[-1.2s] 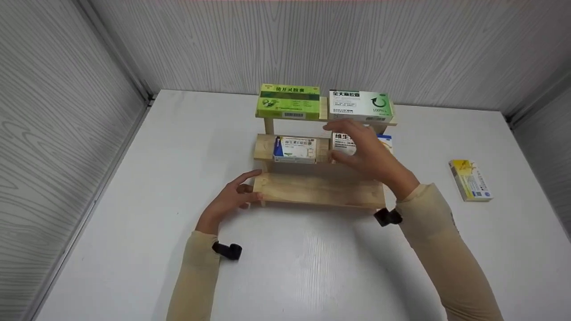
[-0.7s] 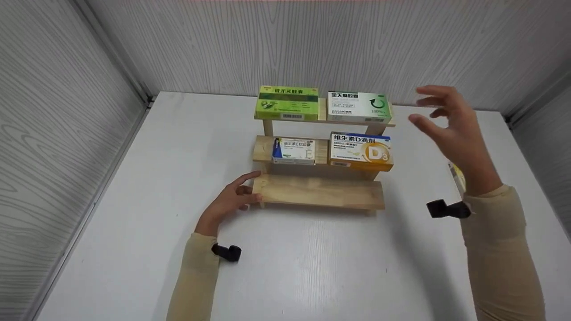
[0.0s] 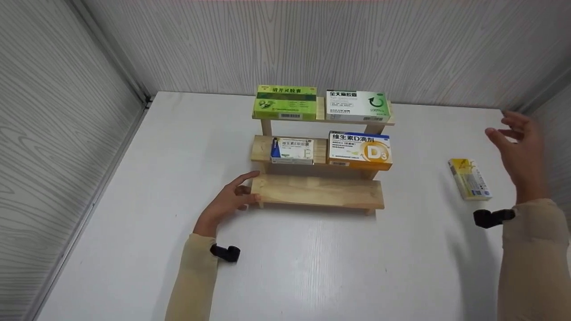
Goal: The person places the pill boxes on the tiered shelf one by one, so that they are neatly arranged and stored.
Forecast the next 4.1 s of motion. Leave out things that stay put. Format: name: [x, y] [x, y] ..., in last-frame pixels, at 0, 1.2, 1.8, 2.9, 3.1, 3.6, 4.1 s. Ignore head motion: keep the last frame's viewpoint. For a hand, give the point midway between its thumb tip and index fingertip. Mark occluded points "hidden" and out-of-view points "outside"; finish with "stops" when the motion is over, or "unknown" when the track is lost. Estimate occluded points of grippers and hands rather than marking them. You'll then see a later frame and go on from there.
yellow and white pill box: [469, 179] [469, 179] [466, 177] [475, 148] [473, 140] [464, 123] [447, 120]
right hand: [492, 116] [474, 175] [471, 175] [479, 146] [476, 140] [470, 124] [452, 127]

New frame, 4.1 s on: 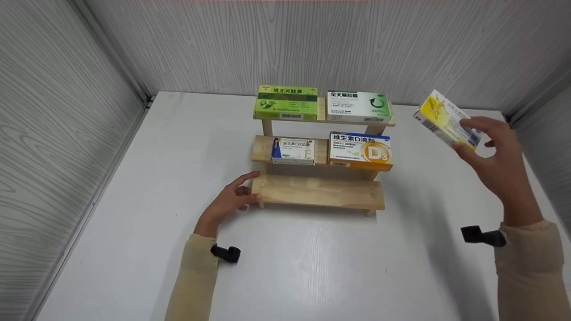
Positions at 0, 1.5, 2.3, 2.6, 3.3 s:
yellow and white pill box: [448, 121] [343, 213] [346, 201] [345, 198] [349, 194]
right hand: [452, 128] [352, 217] [354, 204] [353, 201] [355, 198]

